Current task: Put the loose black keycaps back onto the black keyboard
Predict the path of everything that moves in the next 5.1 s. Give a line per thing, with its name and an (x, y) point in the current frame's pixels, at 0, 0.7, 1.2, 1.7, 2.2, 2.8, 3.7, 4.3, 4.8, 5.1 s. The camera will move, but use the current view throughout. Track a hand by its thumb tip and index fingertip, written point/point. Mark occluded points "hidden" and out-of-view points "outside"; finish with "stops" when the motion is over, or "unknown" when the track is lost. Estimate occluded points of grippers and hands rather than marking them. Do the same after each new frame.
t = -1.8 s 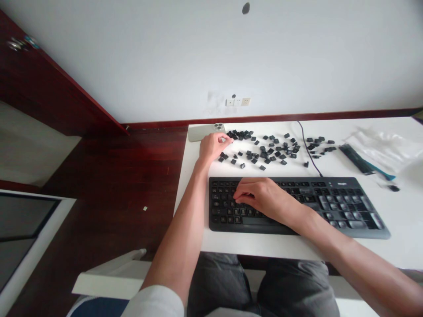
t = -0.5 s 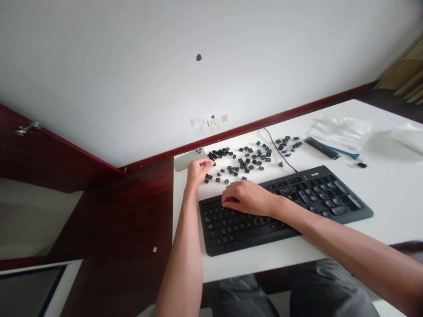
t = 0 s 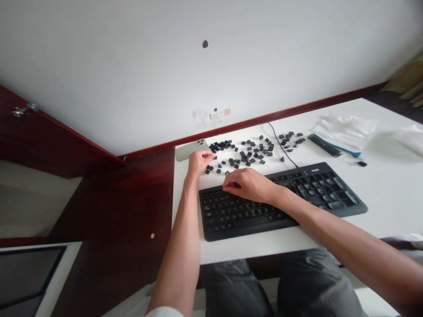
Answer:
left hand: (215, 155)/(214, 156) (198, 142)/(200, 155) stops
right hand: (227, 189)/(225, 191) (226, 186)/(226, 188) (225, 188)/(225, 190) (226, 189)/(225, 192) (227, 186)/(226, 189) (232, 169)/(232, 172) (224, 155)/(222, 155) (225, 151)/(225, 156) (224, 150)/(226, 153) (228, 148)/(229, 152)

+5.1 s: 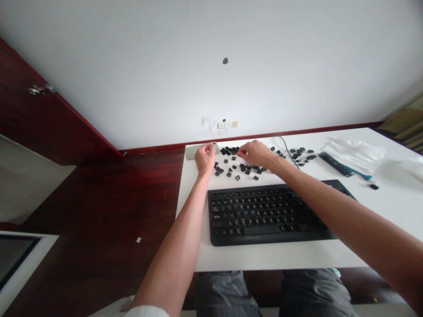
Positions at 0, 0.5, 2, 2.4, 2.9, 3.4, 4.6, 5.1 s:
black keycap: hidden hidden (245, 158) (244, 159) (243, 158) (243, 170) (243, 208) (242, 208)
right hand: (239, 153)/(239, 157) (236, 161)/(233, 160) (247, 156)/(243, 158) (248, 154)/(242, 157) (249, 159)/(241, 160) (247, 174)/(242, 171) (246, 206)/(243, 213) (246, 205)/(243, 213)

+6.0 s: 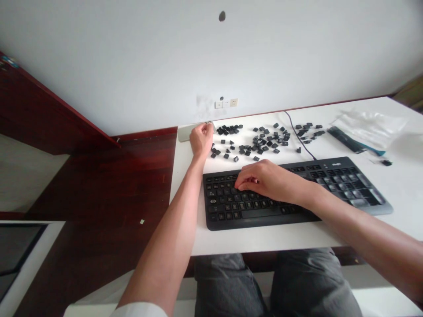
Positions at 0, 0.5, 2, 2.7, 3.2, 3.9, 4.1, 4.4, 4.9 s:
black keycap: hidden hidden hidden hidden (238, 127) (238, 127) (238, 127) (231, 130) (233, 137)
right hand: (241, 185)/(236, 190) (240, 186)/(236, 190) (244, 191)/(241, 195) (241, 190)/(245, 198) (255, 145)/(251, 148) (238, 132)/(234, 131) (241, 136)/(238, 135) (235, 132)/(229, 132) (236, 136)/(233, 141)

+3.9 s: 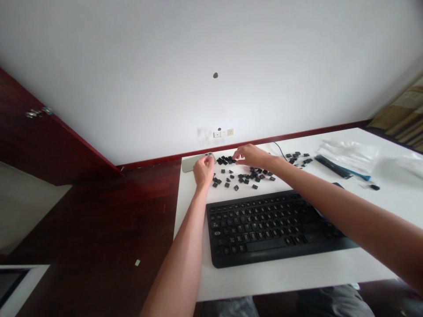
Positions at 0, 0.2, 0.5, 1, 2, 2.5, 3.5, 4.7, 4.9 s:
black keycap: (235, 158) (235, 158) (230, 161) (232, 167) (248, 189) (245, 191) stops
left hand: (211, 158)/(213, 166) (212, 158)/(214, 166) (211, 157)/(212, 166) (212, 157)/(212, 167) (234, 172)/(230, 178) (246, 187)/(239, 194) (239, 189)/(235, 191) (241, 191)/(239, 190) (242, 189)/(236, 192)
right hand: (237, 162)/(233, 161) (239, 165)/(237, 165) (234, 162)/(229, 162) (235, 166)/(233, 170) (248, 187)/(247, 185) (244, 195)/(245, 193) (246, 196)/(237, 191) (244, 194)/(244, 189) (246, 193)/(241, 189)

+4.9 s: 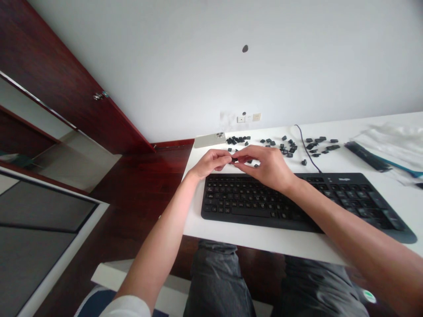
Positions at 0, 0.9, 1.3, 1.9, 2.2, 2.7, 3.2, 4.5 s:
black keycap: (234, 159) (234, 161) (227, 172) (224, 198) (223, 198) (223, 198) (225, 198) hidden
left hand: (233, 159)/(231, 164) (233, 162)/(234, 162) (215, 144)/(216, 146) (217, 142)/(216, 145) (217, 141)/(217, 145) (217, 141)/(216, 145) (217, 144)/(217, 147) (226, 266)/(220, 239)
right hand: (236, 163)/(233, 159) (236, 163)/(233, 162) (230, 175)/(225, 172) (227, 197)/(224, 200) (225, 197)/(227, 205) (228, 197)/(228, 205) (229, 199)/(227, 201) (396, 151)/(396, 157)

